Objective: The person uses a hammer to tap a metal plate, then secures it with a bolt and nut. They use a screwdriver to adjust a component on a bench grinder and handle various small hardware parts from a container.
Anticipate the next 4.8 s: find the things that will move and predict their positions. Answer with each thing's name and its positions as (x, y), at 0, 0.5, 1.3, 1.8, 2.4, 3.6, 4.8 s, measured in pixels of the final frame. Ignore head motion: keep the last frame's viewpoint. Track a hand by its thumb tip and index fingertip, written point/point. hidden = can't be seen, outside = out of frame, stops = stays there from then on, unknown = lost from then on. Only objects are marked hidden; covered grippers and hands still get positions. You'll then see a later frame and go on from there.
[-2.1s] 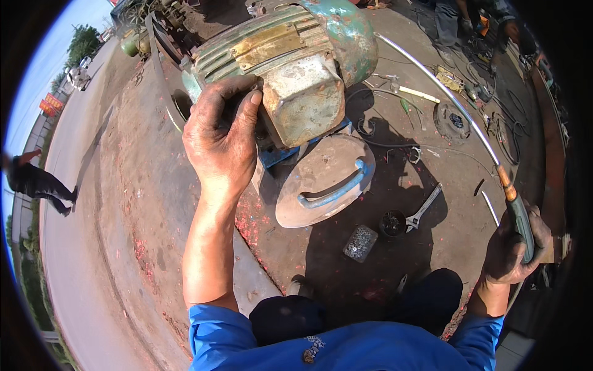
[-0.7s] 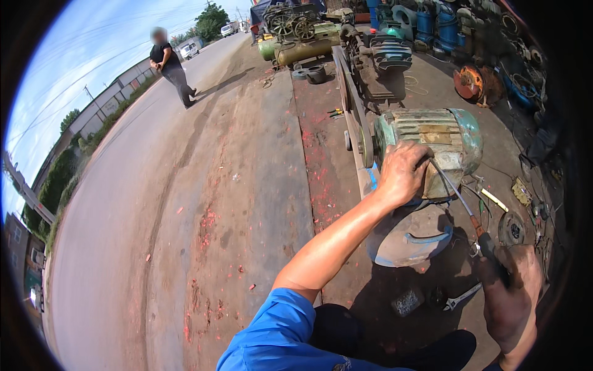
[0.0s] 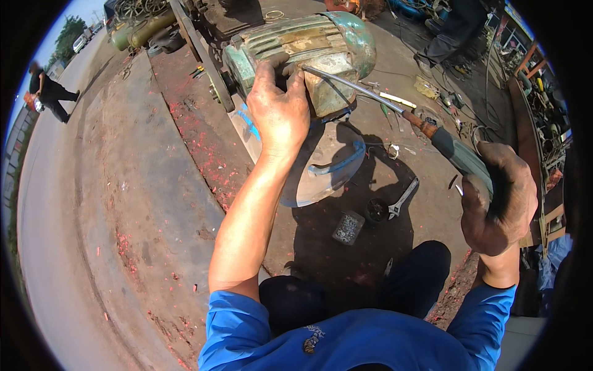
long screwdriver with green and orange handle: (408, 115) (422, 112) (425, 100) (433, 114) (432, 111) (432, 113) (449, 212)
small cover screw: (304, 68) (312, 65) (321, 63) (327, 62) (330, 63) (321, 63) hidden
left hand: (298, 75)/(287, 60) (345, 106)/(347, 74) (487, 148)/(471, 145) (490, 163)/(475, 158) (480, 149)/(470, 146) (493, 161)/(485, 140) (324, 264)/(326, 260)
right hand: (460, 179)/(488, 148) (473, 176)/(495, 145) (516, 200)/(516, 161) (492, 215)/(514, 175) (522, 191)/(521, 163) (488, 209)/(506, 165) (452, 217)/(450, 219)

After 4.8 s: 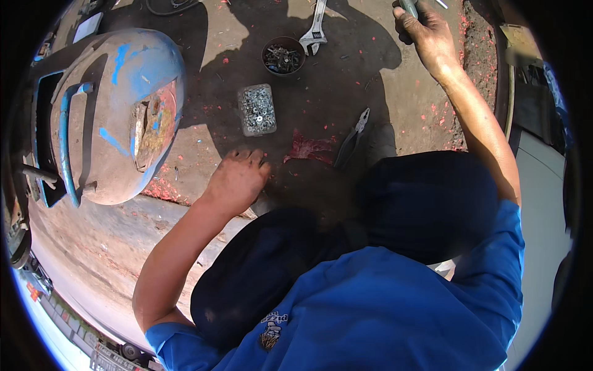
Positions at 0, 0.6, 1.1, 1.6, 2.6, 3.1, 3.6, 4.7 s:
long screwdriver with green and orange handle: (408, 7) (372, 64) (371, 81) (365, 91) (371, 85) (384, 84) (379, 41) (159, 57)
round brown tin of screws: (283, 57) (283, 57) (283, 57) (283, 57) (317, 70) (363, 62) stops
small cover screw: hidden hidden hidden hidden hidden hidden outside (23, 122)
left hand: (258, 179)/(257, 173) (255, 160)/(258, 154) (276, 85)/(282, 66) (273, 66)/(279, 56) (299, 67)/(297, 59) (298, 8)/(300, 7) outside (19, 138)/(28, 115)
right hand: (419, 16)/(417, 19) (369, 76)/(373, 74) (365, 94)/(366, 85) (361, 102)/(361, 101) (367, 96)/(366, 94) (378, 94)/(376, 92) (396, 66)/(393, 41) (295, 73)/(178, 43)

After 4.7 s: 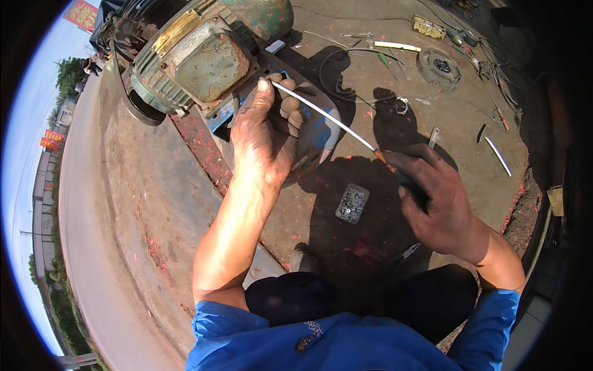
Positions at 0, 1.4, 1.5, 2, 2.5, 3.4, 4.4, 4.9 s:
long screwdriver with green and orange handle: (376, 152) (305, 120) (306, 121) (329, 106) (318, 124) (346, 105) (376, 131) (393, 121)
small cover screw: (271, 82) (272, 67) (276, 63) (251, 73) (244, 86) (254, 75) hidden hidden
left hand: (262, 85)/(274, 83) (262, 75)/(274, 73) (262, 76)/(271, 72) (265, 73)/(278, 66) (256, 79)/(262, 65) (259, 76)/(265, 64) (252, 71)/(259, 64) (249, 76)/(254, 70)
right hand: (409, 190)/(391, 158) (418, 204)/(424, 176) (419, 206)/(434, 174) (433, 165)/(455, 115) (395, 179)/(407, 131) (410, 151)/(419, 128) (444, 155)/(432, 160) (453, 150)/(437, 157)

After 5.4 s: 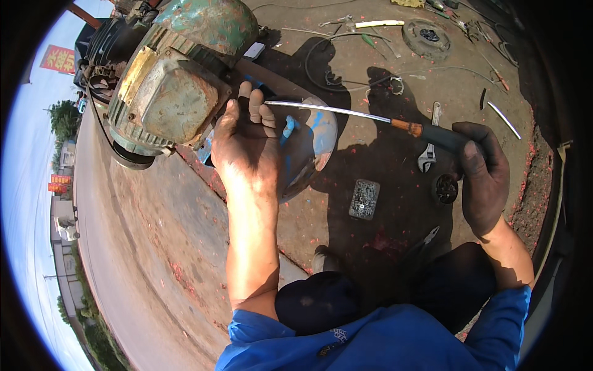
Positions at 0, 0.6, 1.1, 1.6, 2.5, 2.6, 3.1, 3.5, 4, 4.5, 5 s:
long screwdriver with green and orange handle: (391, 122) (412, 129) (422, 137) (491, 140) (417, 202) (417, 204) (420, 210) stops
left hand: (229, 105)/(234, 98) (225, 104)/(224, 94) (227, 104)/(226, 92) (222, 113)/(221, 101) (365, 208)/(361, 206) (367, 209)/(362, 209) (419, 213)/(416, 208) (428, 198)/(426, 195) (435, 186)/(439, 181) (436, 180)/(437, 179) (444, 192)/(445, 189)
right hand: (470, 144)/(456, 132) (478, 150)/(472, 134) (485, 159)/(480, 140) (517, 137)/(509, 126) (433, 219)/(434, 219) (430, 221)/(433, 221) (444, 208)/(450, 198) (445, 208)/(447, 204) (441, 204)/(446, 197) (447, 202)/(452, 194) (451, 196)/(454, 192)

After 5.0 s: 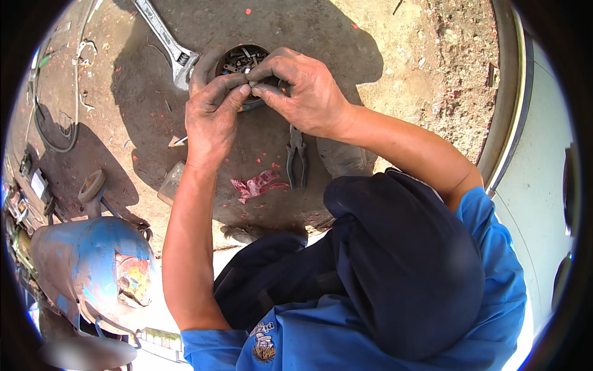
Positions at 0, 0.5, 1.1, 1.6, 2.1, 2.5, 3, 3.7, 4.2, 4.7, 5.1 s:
round brown tin of screws: (244, 70) (244, 70) (244, 70) (244, 70) (244, 70) (244, 70) (244, 70) (244, 70) (244, 70) (226, 85) (228, 83)
small dark screw: (251, 85) (294, 73) (289, 70) (284, 75) (276, 75) (282, 76) (287, 75) (285, 76) (286, 77) hidden hidden
left hand: (247, 89)/(248, 79) (275, 96)/(258, 79) (233, 84)/(222, 78) (250, 87)/(235, 71) (236, 88)/(229, 75) (232, 83)/(223, 71) (243, 88)/(225, 67) (257, 82)/(257, 77) (228, 83)/(231, 59) (219, 97)/(208, 88) (219, 97)/(219, 89)
right hand: (262, 89)/(261, 76) (298, 69)/(301, 71) (295, 72)/(296, 67) (288, 79)/(290, 72) (280, 78)/(282, 73) (287, 78)/(289, 72) (290, 75)/(290, 72) (291, 77)/(292, 76) (289, 79)/(291, 77) (263, 84)/(267, 68) (256, 83)/(270, 71)

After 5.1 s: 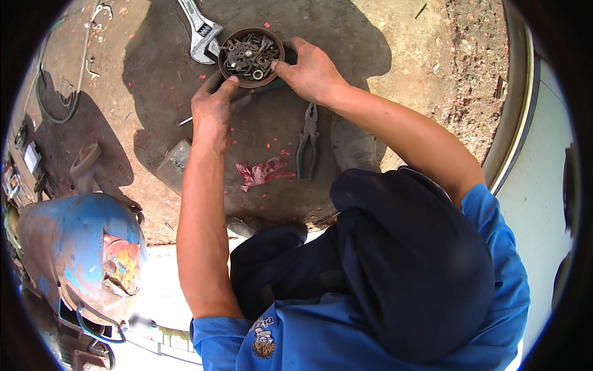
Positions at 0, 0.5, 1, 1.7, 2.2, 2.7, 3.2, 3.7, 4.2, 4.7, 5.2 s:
round brown tin of screws: (251, 58) (246, 61) (239, 65) (245, 62) (250, 58) stops
bunch of wire clamps and bolts: hidden hidden (240, 52) (280, 41) (291, 37) (290, 37) (292, 35) (300, 32) (303, 33) (313, 33) (315, 32)
small shiny screw: hidden hidden hidden hidden (216, 67) (196, 82) hidden hidden hidden hidden hidden
left hand: (235, 75)/(234, 69) (207, 69)/(209, 68) (237, 78)/(224, 68) (226, 74)/(221, 74) (208, 70)/(210, 57) (185, 87)/(190, 70) (205, 78)/(202, 77) (241, 79)/(239, 63) (243, 79)/(241, 54) (247, 84)/(249, 63) (246, 73)/(246, 53)
right hand: (275, 64)/(289, 56) (271, 71)/(281, 48) (280, 47)/(278, 24) (276, 59)/(289, 35) (286, 52)/(299, 30) (285, 53)/(296, 32) (291, 46)/(296, 32) (304, 36)/(298, 29) (311, 32)/(297, 28) (319, 29)/(300, 28) (320, 29)/(303, 27)

